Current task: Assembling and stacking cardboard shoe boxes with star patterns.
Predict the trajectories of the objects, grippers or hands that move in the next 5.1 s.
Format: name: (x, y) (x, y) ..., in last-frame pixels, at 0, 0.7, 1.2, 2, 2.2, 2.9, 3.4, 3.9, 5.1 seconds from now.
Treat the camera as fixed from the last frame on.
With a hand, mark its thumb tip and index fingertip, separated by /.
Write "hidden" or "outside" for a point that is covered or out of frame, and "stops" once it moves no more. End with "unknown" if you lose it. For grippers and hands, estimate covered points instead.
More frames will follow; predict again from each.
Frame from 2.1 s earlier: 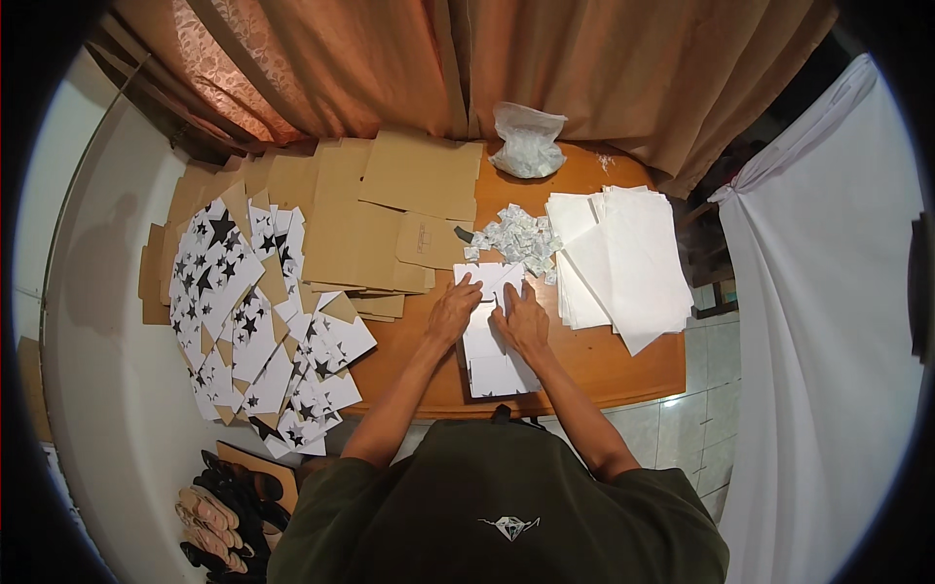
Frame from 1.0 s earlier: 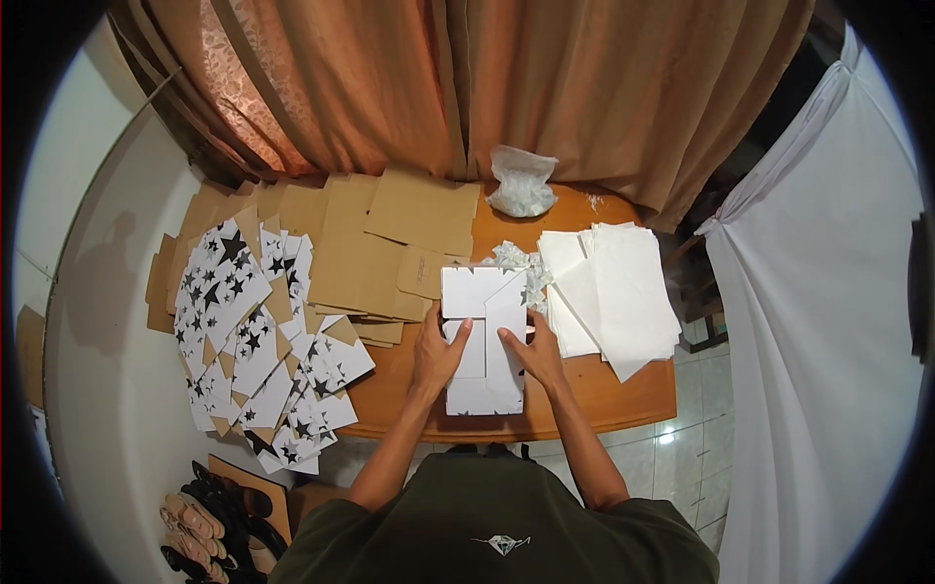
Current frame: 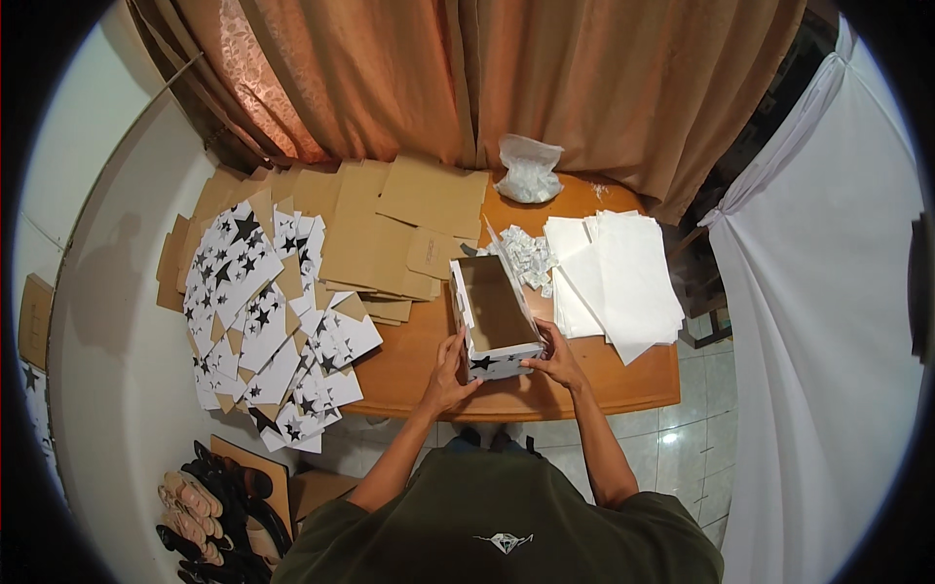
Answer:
star-patterned shoe box: (497, 312) (501, 322) (502, 322) (499, 333) (498, 332) (495, 327) (497, 331) (496, 324) (498, 322)
left hand: (481, 380)/(462, 327) (453, 323)/(445, 304) (449, 305)/(438, 282) (443, 357)/(428, 337) (437, 347)/(422, 313) (451, 340)/(442, 320) (468, 359)/(476, 335) (484, 348)/(488, 333) (485, 349)/(489, 335)
right hand: (522, 363)/(533, 319) (538, 378)/(556, 337) (554, 349)/(563, 331) (559, 337)/(561, 312) (561, 340)/(562, 313) (551, 331)/(559, 317) (550, 334)/(564, 323) (530, 340)/(554, 318) (516, 350)/(518, 342)

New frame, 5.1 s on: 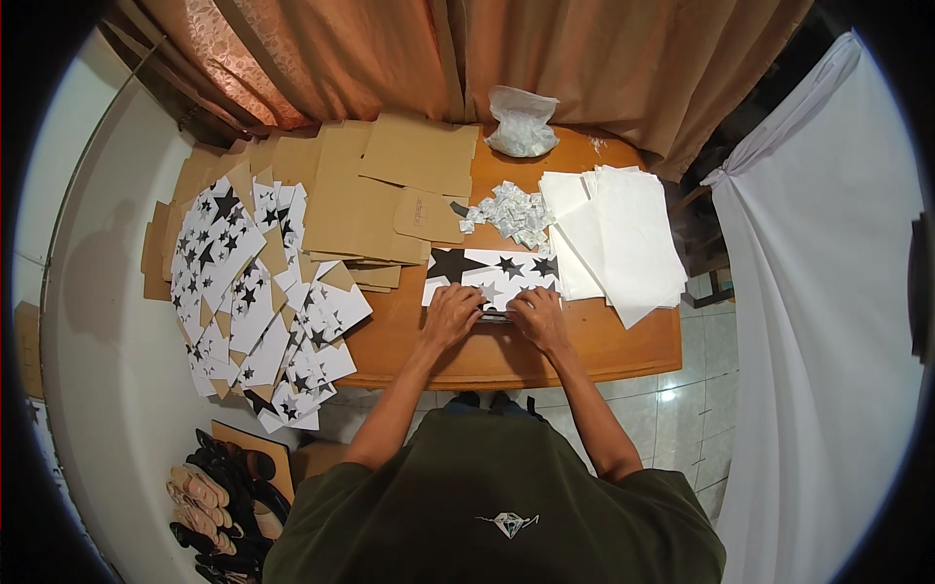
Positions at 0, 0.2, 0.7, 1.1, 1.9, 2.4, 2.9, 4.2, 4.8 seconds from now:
left hand: (479, 314)/(483, 299) (478, 316)/(484, 303) (475, 318)/(484, 308) (472, 319)/(485, 308) (467, 327)/(480, 310) (440, 310)/(446, 300) (454, 311)/(461, 299) (485, 322)/(490, 303) (499, 333)/(502, 315)
right hand: (511, 314)/(513, 306) (511, 319)/(510, 313) (508, 326)/(507, 313) (508, 324)/(506, 313) (511, 326)/(509, 313) (504, 322)/(506, 312) (503, 320)/(506, 311) (501, 320)/(501, 307) (543, 276)/(552, 258)

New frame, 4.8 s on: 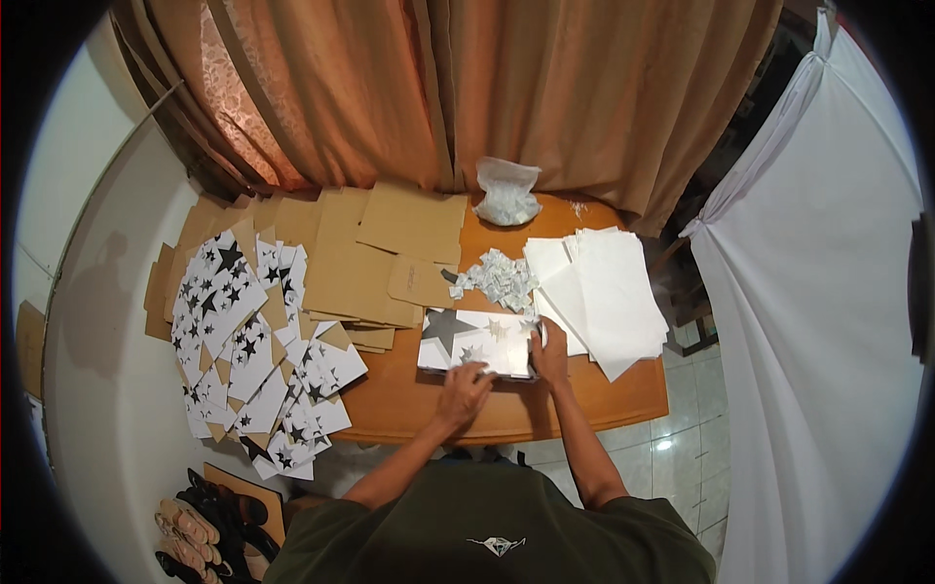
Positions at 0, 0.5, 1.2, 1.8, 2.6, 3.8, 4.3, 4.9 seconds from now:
star-patterned shoe box: (476, 345) (485, 346) (446, 361) (324, 499) hidden hidden hidden hidden
left hand: (496, 388)/(499, 371) (524, 405)/(520, 355) (453, 407)/(416, 392) (382, 538)/(321, 540) unknown
right hand: (538, 335)/(548, 319) (537, 343)/(530, 333) (491, 397)/(492, 350) (406, 501)/(376, 451) unknown

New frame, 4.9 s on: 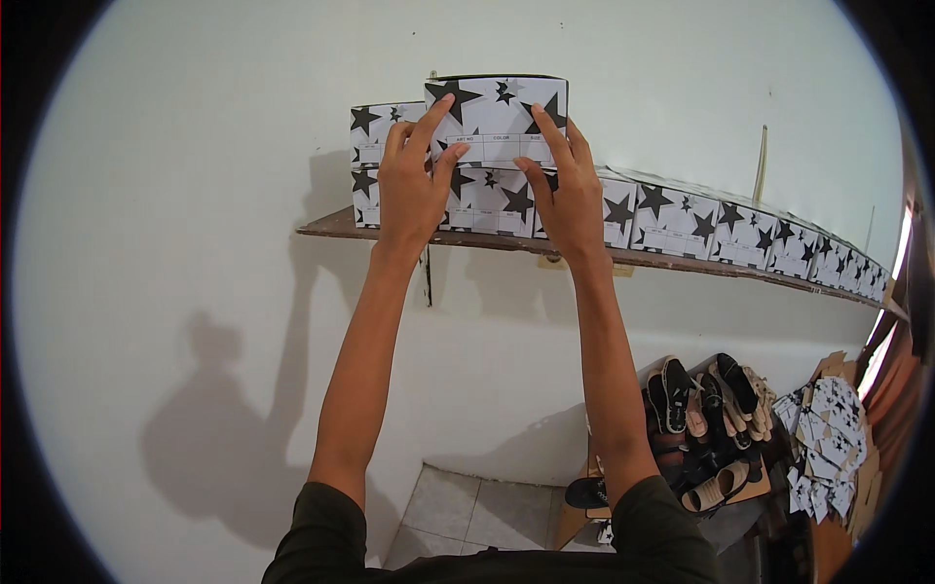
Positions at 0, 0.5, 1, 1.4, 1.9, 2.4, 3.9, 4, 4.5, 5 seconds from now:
left hand: (463, 146)/(453, 101) (463, 147)/(455, 110) (470, 172)/(473, 145) (479, 189)/(480, 156) (476, 188)/(475, 161) (476, 191)/(475, 162) (542, 440)/(547, 410) (590, 481)/(601, 451) (732, 567)/(741, 545) (798, 522)/(799, 510)
right hand: (521, 158)/(539, 107) (511, 163)/(528, 118) (506, 172)/(514, 144) (506, 185)/(512, 157) (498, 190)/(511, 165) (497, 197)/(512, 168) (586, 462)/(628, 433) (628, 515)/(673, 492) outside (804, 567)/(818, 561)

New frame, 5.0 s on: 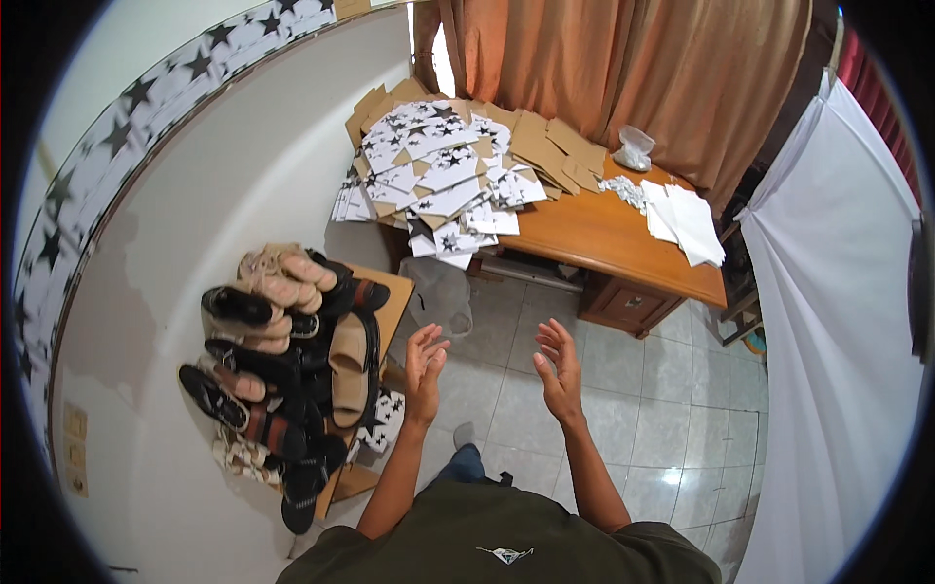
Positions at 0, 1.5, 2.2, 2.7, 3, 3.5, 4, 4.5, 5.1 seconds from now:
star-patterned folding shoe box blank: (419, 134) (419, 134) (419, 134) (422, 138) (423, 134) (439, 94) (474, 93) (589, 136) (635, 159)
left hand: (442, 353)/(434, 326) (447, 167)/(437, 168) (433, 170)/(421, 158) (434, 170)/(421, 156) (422, 167)/(423, 150) (426, 113)/(426, 94) (490, 98)/(485, 92) (593, 149)/(593, 146) (632, 159)/(630, 163)
right hand: (536, 355)/(553, 320) (488, 154)/(487, 145) (461, 152)/(466, 139) (473, 145)/(479, 138) (463, 139)/(463, 137) (477, 129)/(474, 127) (527, 147)/(524, 152) (614, 175)/(614, 163) (653, 193)/(660, 180)

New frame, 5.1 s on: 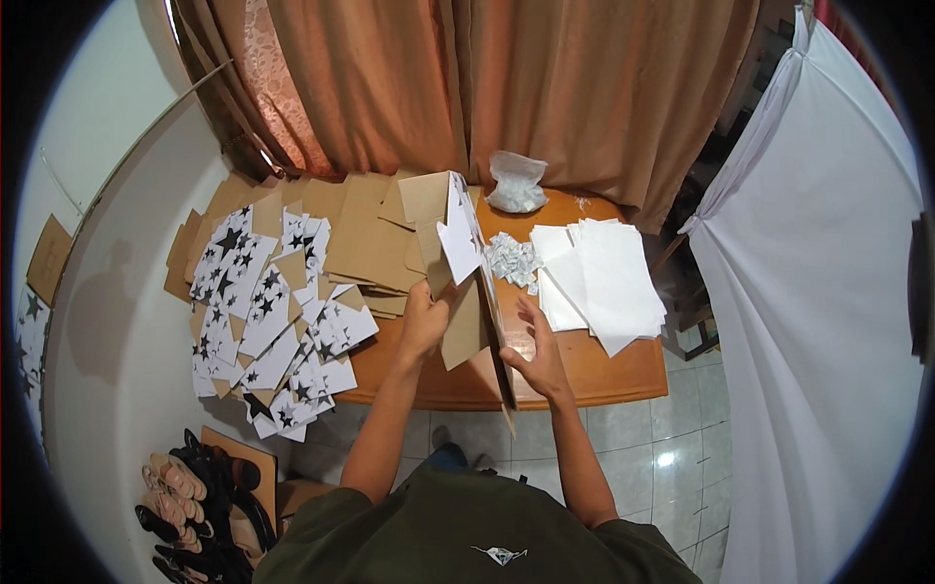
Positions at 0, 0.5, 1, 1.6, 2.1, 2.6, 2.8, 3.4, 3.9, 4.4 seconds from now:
star-patterned folding shoe box blank: (463, 277) (481, 269) (477, 304) (463, 322) (467, 324) (472, 326) stops
left hand: (456, 280)/(459, 283) (442, 251)/(440, 249) (436, 299)/(440, 277) (442, 333)/(435, 297) (445, 324)/(436, 291) (460, 320)/(446, 302) (458, 319)/(446, 302) (466, 321)/(451, 301) (477, 318)/(464, 297) (476, 321)/(464, 298)
right hand: (493, 350)/(519, 294) (529, 289)/(531, 290) (531, 276)/(534, 284) (495, 293)/(502, 301) (462, 318)/(493, 289) (475, 322)/(498, 290) (476, 319)/(501, 288) (482, 289)/(500, 255) (478, 321)/(499, 284) (478, 382)/(497, 323)

